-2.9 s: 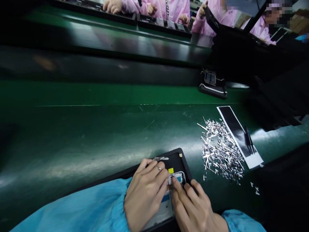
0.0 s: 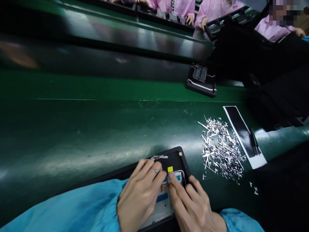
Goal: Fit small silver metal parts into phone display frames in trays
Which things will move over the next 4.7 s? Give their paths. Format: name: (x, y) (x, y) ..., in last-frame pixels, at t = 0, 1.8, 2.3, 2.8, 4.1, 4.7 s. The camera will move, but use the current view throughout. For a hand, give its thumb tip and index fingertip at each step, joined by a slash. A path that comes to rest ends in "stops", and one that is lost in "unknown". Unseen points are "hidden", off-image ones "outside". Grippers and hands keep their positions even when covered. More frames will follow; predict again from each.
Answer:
black tray with phone display frame: (144, 189) (138, 194) (73, 174) outside hidden hidden
black tray with white tape straps and phone display frame: (202, 80) (202, 80) (202, 80) (202, 80) hidden (154, 163)
left hand: (156, 177)/(167, 178) (120, 174)/(126, 166) unknown
right hand: (180, 202)/(168, 188) (185, 200)/(173, 190) (215, 165)/(216, 152) (220, 155)/(216, 154) (229, 159)/(226, 152) (210, 166)/(205, 158)

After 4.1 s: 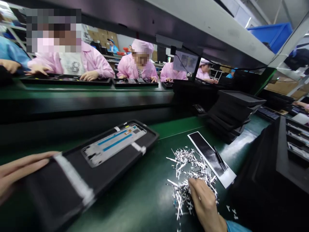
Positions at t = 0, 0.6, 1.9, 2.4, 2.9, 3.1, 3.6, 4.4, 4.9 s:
small silver metal part: hidden (161, 197) outside hidden hidden hidden (151, 228) (151, 228) (152, 218)
right hand: (193, 188)/(186, 181) (164, 205)/(162, 197) (143, 229)/outside outside (237, 210)/(237, 219) (217, 215)/(208, 209) outside outside outside

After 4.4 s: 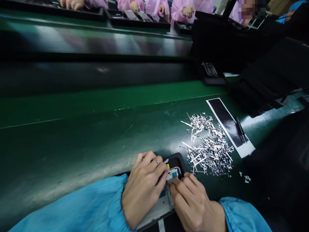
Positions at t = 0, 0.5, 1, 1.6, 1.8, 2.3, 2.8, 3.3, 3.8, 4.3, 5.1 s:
small silver metal part: (168, 180) (169, 172) (167, 172) (166, 172) (166, 173) (167, 173) (165, 173) (165, 173) (163, 172) hidden hidden
left hand: (167, 168)/(167, 177) (166, 167)/(168, 175) (164, 169)/(166, 175) (161, 172)/(164, 178) (160, 171)/(164, 178) (159, 181)/(166, 178) (157, 173)/(167, 173) (158, 181)/(165, 179) (155, 172)/(161, 180) (151, 170)/(155, 178) (151, 171)/(148, 167)
right hand: (180, 198)/(168, 191) (178, 200)/(167, 190) (177, 202)/(167, 189) (178, 201)/(167, 187) stops

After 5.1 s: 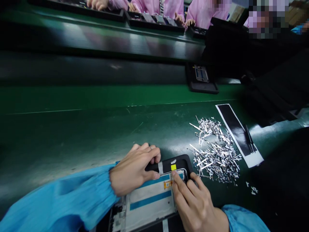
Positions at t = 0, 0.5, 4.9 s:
right hand: (184, 198)/(171, 186) (180, 202)/(168, 188) (192, 167)/(191, 167)

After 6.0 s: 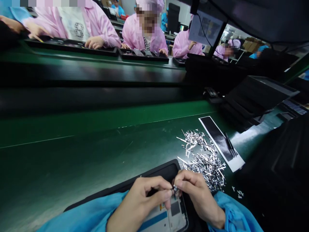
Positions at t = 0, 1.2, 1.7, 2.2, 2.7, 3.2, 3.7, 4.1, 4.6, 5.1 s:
small silver metal part: (174, 189) (171, 199) (169, 193) (168, 192) (168, 192) stops
left hand: (173, 189)/(171, 204) (166, 188)/(166, 200) (165, 189)/(167, 197) (164, 189)/(166, 198) (163, 190)/(166, 197) (163, 191)/(167, 197) (163, 190)/(167, 196) (162, 191)/(166, 199) (163, 189)/(168, 196) (163, 190)/(169, 194)
right hand: (176, 181)/(176, 191) (181, 212)/(172, 212) (179, 217)/(171, 215) (176, 221)/(169, 213) (176, 222)/(168, 212) (176, 220)/(169, 212) (173, 217)/(172, 222) (172, 218)/(172, 224) (171, 220)/(171, 221) (175, 220)/(171, 217)

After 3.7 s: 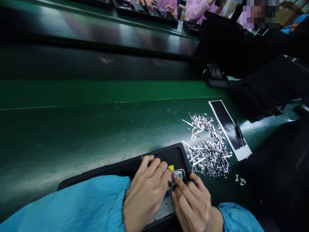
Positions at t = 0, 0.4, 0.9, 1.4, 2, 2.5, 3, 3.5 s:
left hand: (167, 174)/(170, 179) (166, 174)/(170, 182) (168, 173)/(172, 179) (168, 175)/(173, 177) (166, 180)/(172, 179) (161, 174)/(167, 180) (152, 178)/(161, 181) (154, 176)/(159, 181)
right hand: (175, 198)/(174, 201) (175, 198)/(174, 202) (173, 200)/(173, 200) (177, 201)/(173, 196) (177, 196)/(173, 197) (179, 197)/(170, 188) (179, 195)/(170, 187) (177, 196)/(166, 184)

